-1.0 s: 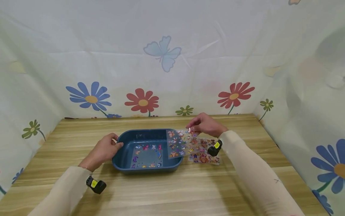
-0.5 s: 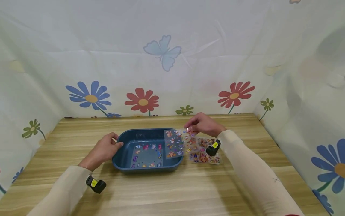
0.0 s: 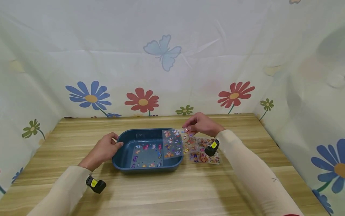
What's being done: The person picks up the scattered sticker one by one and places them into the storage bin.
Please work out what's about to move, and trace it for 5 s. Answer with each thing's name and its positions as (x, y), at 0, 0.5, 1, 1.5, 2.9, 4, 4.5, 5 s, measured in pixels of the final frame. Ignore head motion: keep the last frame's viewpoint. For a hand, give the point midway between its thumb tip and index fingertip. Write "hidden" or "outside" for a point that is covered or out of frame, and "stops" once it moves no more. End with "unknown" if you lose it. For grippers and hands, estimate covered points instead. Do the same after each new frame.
clear cartoon sticker sheet: (177, 143) (175, 143) (172, 143) (169, 144) (160, 145) (153, 146) (150, 147) (149, 148)
right hand: (182, 128) (180, 128) (177, 128) (174, 127) (165, 129) (159, 128) (157, 129) (155, 130)

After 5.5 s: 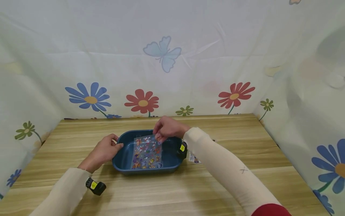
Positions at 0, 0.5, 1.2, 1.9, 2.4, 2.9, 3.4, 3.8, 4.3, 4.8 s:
right hand: (152, 134) (151, 135) (150, 138) (151, 139) (151, 139) (154, 141) (154, 141) stops

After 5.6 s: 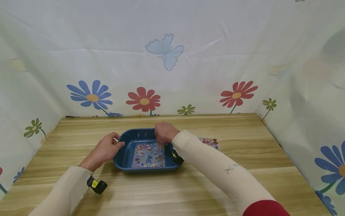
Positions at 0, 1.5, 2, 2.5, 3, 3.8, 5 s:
right hand: (158, 140) (158, 140) (160, 138) (161, 136) (162, 135) (166, 131) (187, 130)

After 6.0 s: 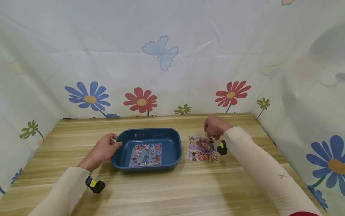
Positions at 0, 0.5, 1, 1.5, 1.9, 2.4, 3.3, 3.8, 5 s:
clear cartoon sticker sheet: (202, 149) (202, 149) (202, 149) (202, 149) (202, 149) (202, 147) (203, 146) (202, 144) (204, 141)

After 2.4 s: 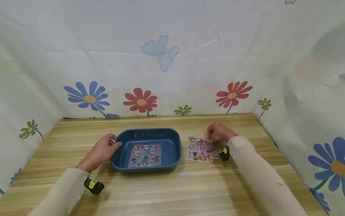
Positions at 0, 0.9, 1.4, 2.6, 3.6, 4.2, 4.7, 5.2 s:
clear cartoon sticker sheet: (202, 149) (203, 148) (203, 146) (204, 142) (204, 137) (202, 135) (199, 136) (195, 137)
right hand: (206, 139) (204, 135) (205, 133) (206, 130) (205, 124) (203, 122) (199, 122) (196, 123)

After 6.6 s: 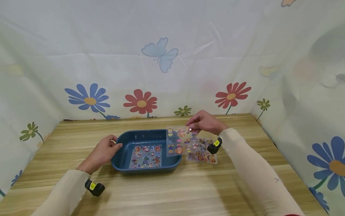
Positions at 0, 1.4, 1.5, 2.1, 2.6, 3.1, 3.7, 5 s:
clear cartoon sticker sheet: (182, 142) (168, 144) (168, 144) (163, 145) (159, 147) (154, 148) (150, 149) (145, 153)
right hand: (184, 126) (173, 128) (172, 128) (167, 129) (162, 130) (158, 131) (154, 132) (149, 137)

